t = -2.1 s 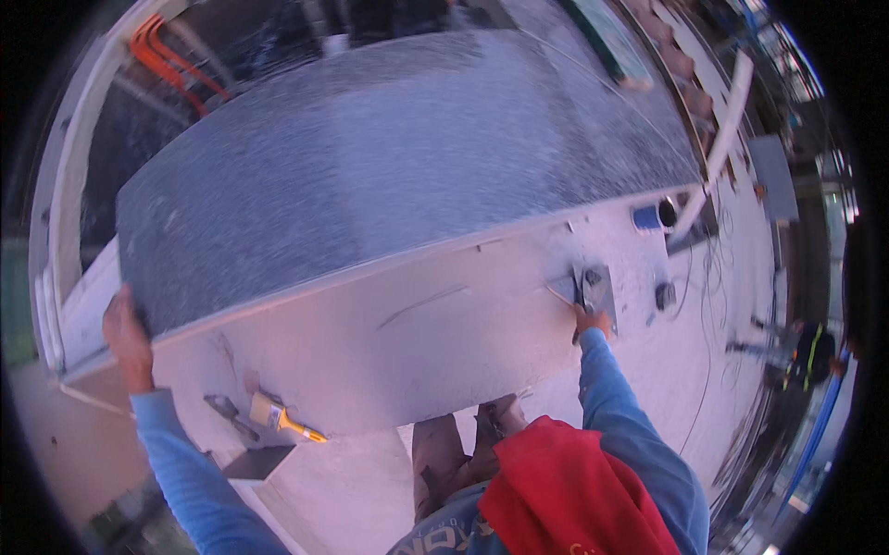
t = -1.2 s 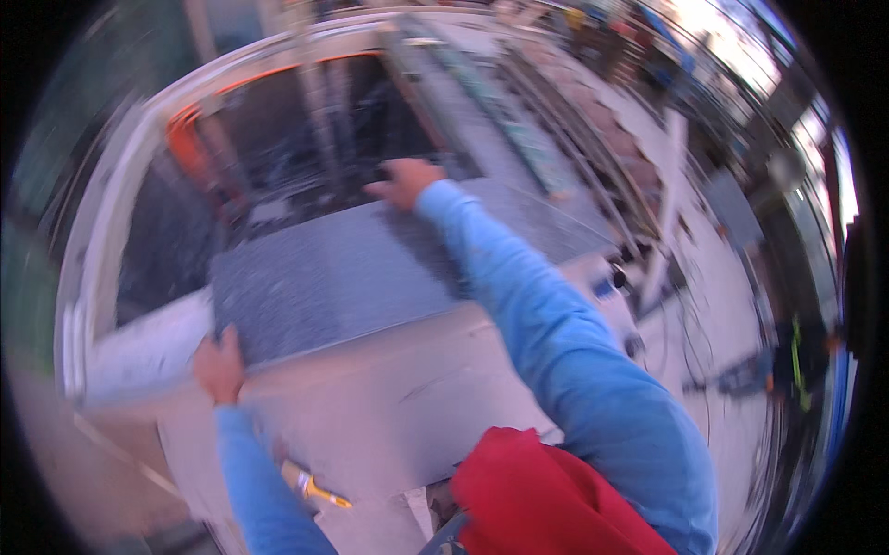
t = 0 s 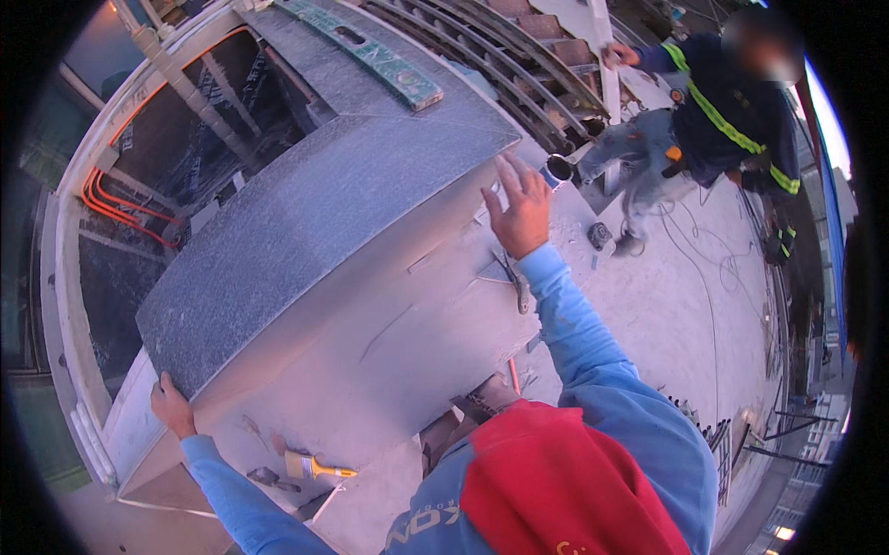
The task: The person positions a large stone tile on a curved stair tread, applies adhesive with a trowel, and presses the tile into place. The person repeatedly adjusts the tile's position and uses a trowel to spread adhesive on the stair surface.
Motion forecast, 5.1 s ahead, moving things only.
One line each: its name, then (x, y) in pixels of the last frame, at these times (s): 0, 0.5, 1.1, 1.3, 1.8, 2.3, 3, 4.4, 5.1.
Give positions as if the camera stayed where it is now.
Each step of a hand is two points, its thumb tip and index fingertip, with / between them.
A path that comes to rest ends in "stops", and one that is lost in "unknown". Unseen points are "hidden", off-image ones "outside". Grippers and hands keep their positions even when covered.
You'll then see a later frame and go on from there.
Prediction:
large grey granite tile: (303, 233) (307, 232) (303, 223) (292, 233) (238, 280) (197, 318) (220, 289) (215, 297) (213, 298)
small grey stone piece: hidden (550, 29) (550, 29) (462, 53) (177, 218) (144, 265) (97, 241) hidden hidden
left hand: (162, 371)/(165, 379) (162, 374)/(165, 379) (164, 374)/(167, 382) (165, 373)/(168, 384) (176, 364)/(178, 381) stops
right hand: (486, 197)/(497, 161) (482, 193)/(484, 157) (491, 73)/(514, 76) (447, 68)/(466, 69) (172, 202)/(171, 190) (142, 258)/(141, 245) (106, 228)/(95, 213) (158, 284)/(168, 290) (165, 286)/(170, 287)

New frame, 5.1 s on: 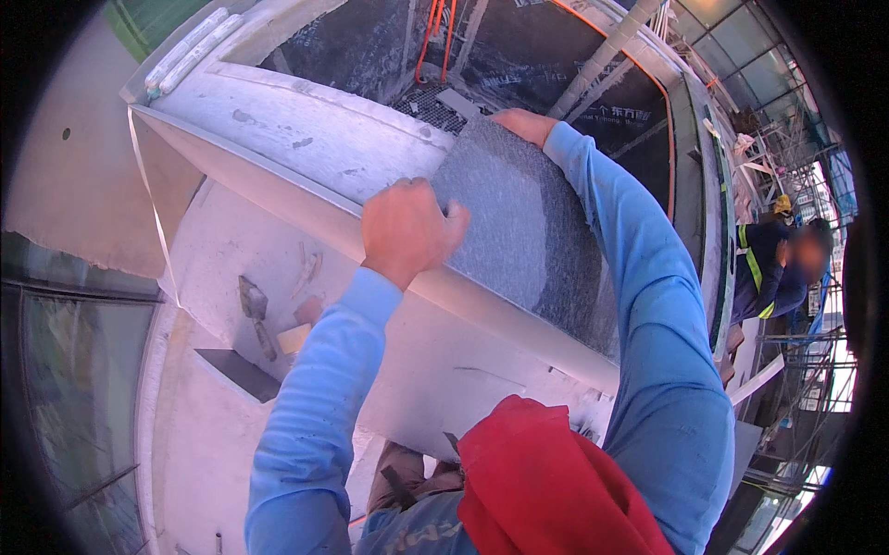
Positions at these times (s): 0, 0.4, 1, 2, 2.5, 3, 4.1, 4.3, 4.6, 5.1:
large grey granite tile: (535, 229) (533, 231) (532, 231) (544, 256) (540, 273) (549, 246) (540, 252) (534, 236) (530, 237) (527, 245)
left hand: (451, 208)/(420, 208) (448, 204)/(418, 208) (444, 203)/(415, 207) (437, 201)/(409, 201) (426, 198)/(401, 201) (433, 199)/(405, 200) (411, 246)/(392, 203) (432, 243)/(403, 210) (448, 170)/(404, 190) (462, 177)/(413, 193)
right hand: (489, 132)/(480, 135) (483, 123)/(475, 131) (470, 104)/(464, 120) (456, 106)/(453, 111) (452, 106)/(456, 113) (495, 80)/(487, 110) (529, 125)/(526, 123) (482, 108)/(482, 115) (471, 105)/(490, 110) (463, 110)/(490, 121)

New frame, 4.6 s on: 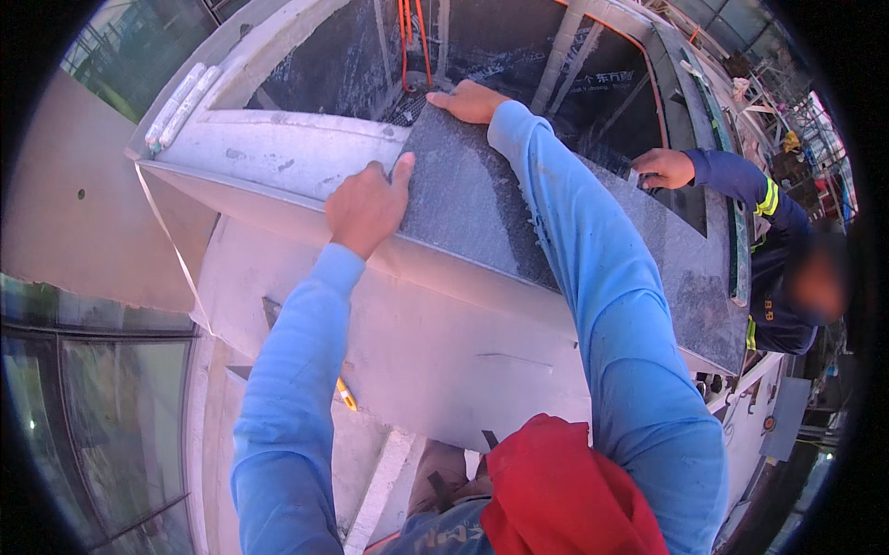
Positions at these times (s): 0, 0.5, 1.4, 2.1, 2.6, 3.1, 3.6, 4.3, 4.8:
large grey granite tile: (511, 208) (506, 215) (506, 215) (590, 236) (594, 231) (583, 217) (493, 222) (534, 235) (559, 238)
left hand: (407, 159)/(379, 187) (421, 162)/(386, 188) (411, 175)/(382, 190) (385, 176)/(365, 175) (394, 179)/(369, 182) (399, 177)/(372, 185) (414, 67)/(410, 88) (439, 99)/(438, 113) (438, 99)/(437, 110)
right hand: (429, 98)/(453, 99) (418, 105)/(454, 109) (418, 101)/(451, 106) (414, 104)/(433, 108) (419, 105)/(438, 108) (420, 104)/(439, 107) (431, 97)/(449, 97) (515, 115)/(518, 105) (686, 199)/(689, 222)

